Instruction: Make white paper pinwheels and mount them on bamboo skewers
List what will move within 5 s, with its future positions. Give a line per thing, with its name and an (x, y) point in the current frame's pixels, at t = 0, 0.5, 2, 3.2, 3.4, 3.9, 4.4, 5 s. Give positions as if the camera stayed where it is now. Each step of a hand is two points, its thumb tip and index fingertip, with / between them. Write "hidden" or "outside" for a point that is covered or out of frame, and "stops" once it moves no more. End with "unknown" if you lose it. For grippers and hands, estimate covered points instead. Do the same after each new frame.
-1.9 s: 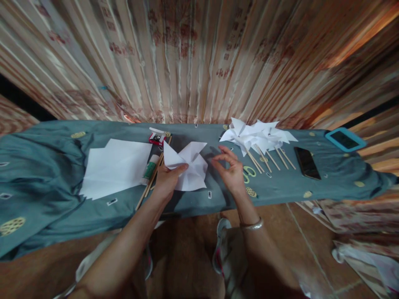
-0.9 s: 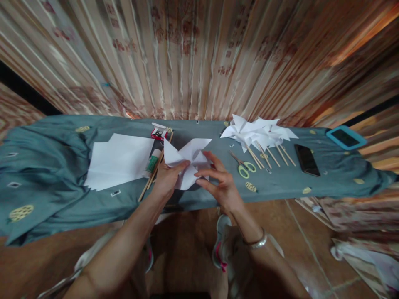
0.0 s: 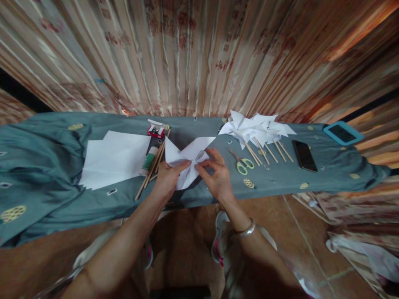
white paper pinwheel: (191, 161) (192, 162) (191, 162) (196, 165) (196, 166) (197, 166) (199, 168) (199, 168)
left hand: (194, 162)/(189, 158) (195, 162)/(188, 159) (195, 164)/(190, 157) (199, 167)/(193, 163) (199, 168)/(193, 162) (199, 167)/(192, 163) (200, 169)/(193, 165) (201, 170)/(194, 167)
right hand: (197, 166)/(197, 169) (196, 167)/(196, 170) (213, 163)/(211, 153) (202, 169)/(201, 171) (202, 170)/(201, 172) (202, 170)/(200, 173) (204, 170)/(213, 152) (199, 171)/(206, 153)

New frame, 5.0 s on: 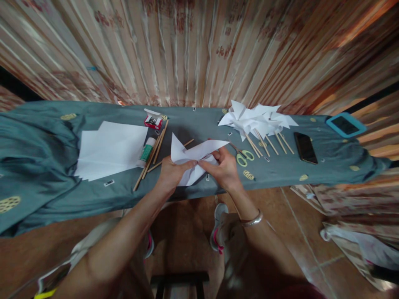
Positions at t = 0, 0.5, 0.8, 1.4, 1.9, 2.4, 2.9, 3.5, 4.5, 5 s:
white paper pinwheel: (197, 159) (196, 158) (197, 158) (203, 157) (200, 157) (195, 153) (169, 132) (178, 137) (181, 140) (182, 141)
left hand: (200, 161)/(192, 158) (199, 160)/(191, 154) (200, 162)/(194, 154) (203, 166)/(199, 160) (202, 162)/(196, 157) (197, 156)/(191, 151) (174, 135)/(168, 132) (181, 140)/(173, 135) (184, 141)/(176, 138) (184, 142)/(177, 139)
right hand: (198, 162)/(205, 144) (199, 160)/(205, 142) (200, 160)/(206, 142) (204, 158)/(205, 152) (200, 158)/(201, 151) (197, 155)/(197, 148) (225, 143)/(223, 142) (216, 158)/(213, 158) (215, 160)/(209, 160) (213, 155)/(209, 154)

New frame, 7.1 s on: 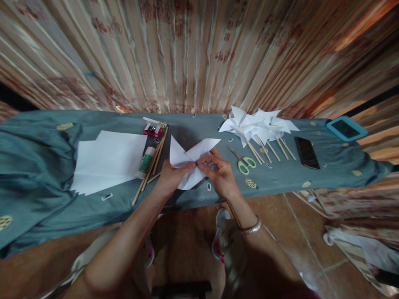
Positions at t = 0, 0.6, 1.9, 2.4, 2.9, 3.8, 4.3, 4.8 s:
right hand: (198, 164)/(198, 165) (197, 166)/(198, 169) (198, 168)/(198, 169) (197, 168)/(198, 170) (196, 166)/(198, 163) (196, 164)/(210, 143) (196, 164)/(208, 145) (195, 164)/(205, 146)

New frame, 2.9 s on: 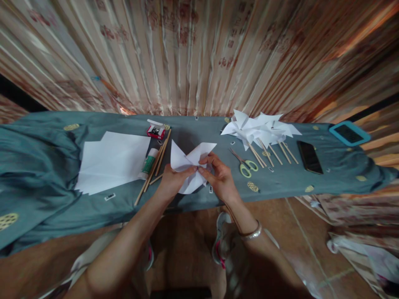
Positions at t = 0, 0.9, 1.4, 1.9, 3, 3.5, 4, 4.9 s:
white paper pinwheel: (195, 166) (195, 165) (195, 167) (196, 168) (223, 162) (218, 183) (230, 240) (223, 293)
bamboo skewer: (158, 178) (158, 178) (158, 178) (158, 178) (175, 164) (203, 155) (217, 201) (209, 222)
small metal thumbtack: (198, 168) (198, 166) hidden hidden (225, 163) hidden hidden hidden
left hand: (200, 167)/(193, 163) (200, 166)/(192, 161) (197, 168)/(190, 163) (198, 170)/(190, 164) (189, 156)/(192, 152) (207, 155)/(209, 150) (217, 207)/(212, 204) (212, 227)/(208, 223)
right hand: (199, 169)/(201, 166) (199, 167)/(213, 146) (199, 166)/(211, 148) (198, 166)/(207, 149) (227, 162)/(227, 150) (228, 185)/(228, 163) (251, 243)/(257, 205) (236, 283)/(272, 256)

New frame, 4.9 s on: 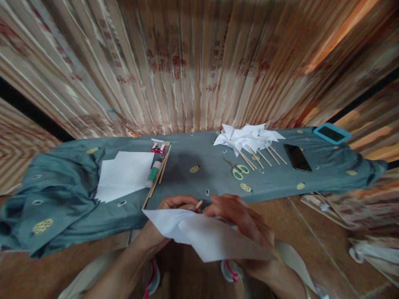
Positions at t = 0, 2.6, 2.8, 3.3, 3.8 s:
right hand: (212, 236)/(219, 200) (210, 230)/(212, 195) (210, 229)/(212, 195) (211, 229)/(213, 197) (212, 226)/(213, 195)

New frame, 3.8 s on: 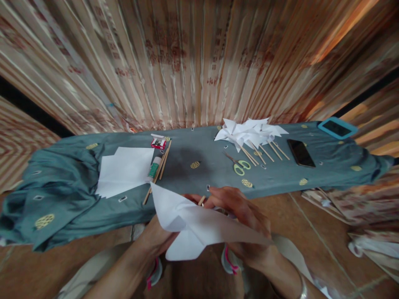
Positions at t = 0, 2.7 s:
white paper pinwheel: (193, 223) (189, 184)
bamboo skewer: (201, 203) (188, 190)
left hand: (204, 215)/(204, 207) (192, 178)/(197, 176)
right hand: (213, 222)/(214, 191) (202, 178)/(200, 159)

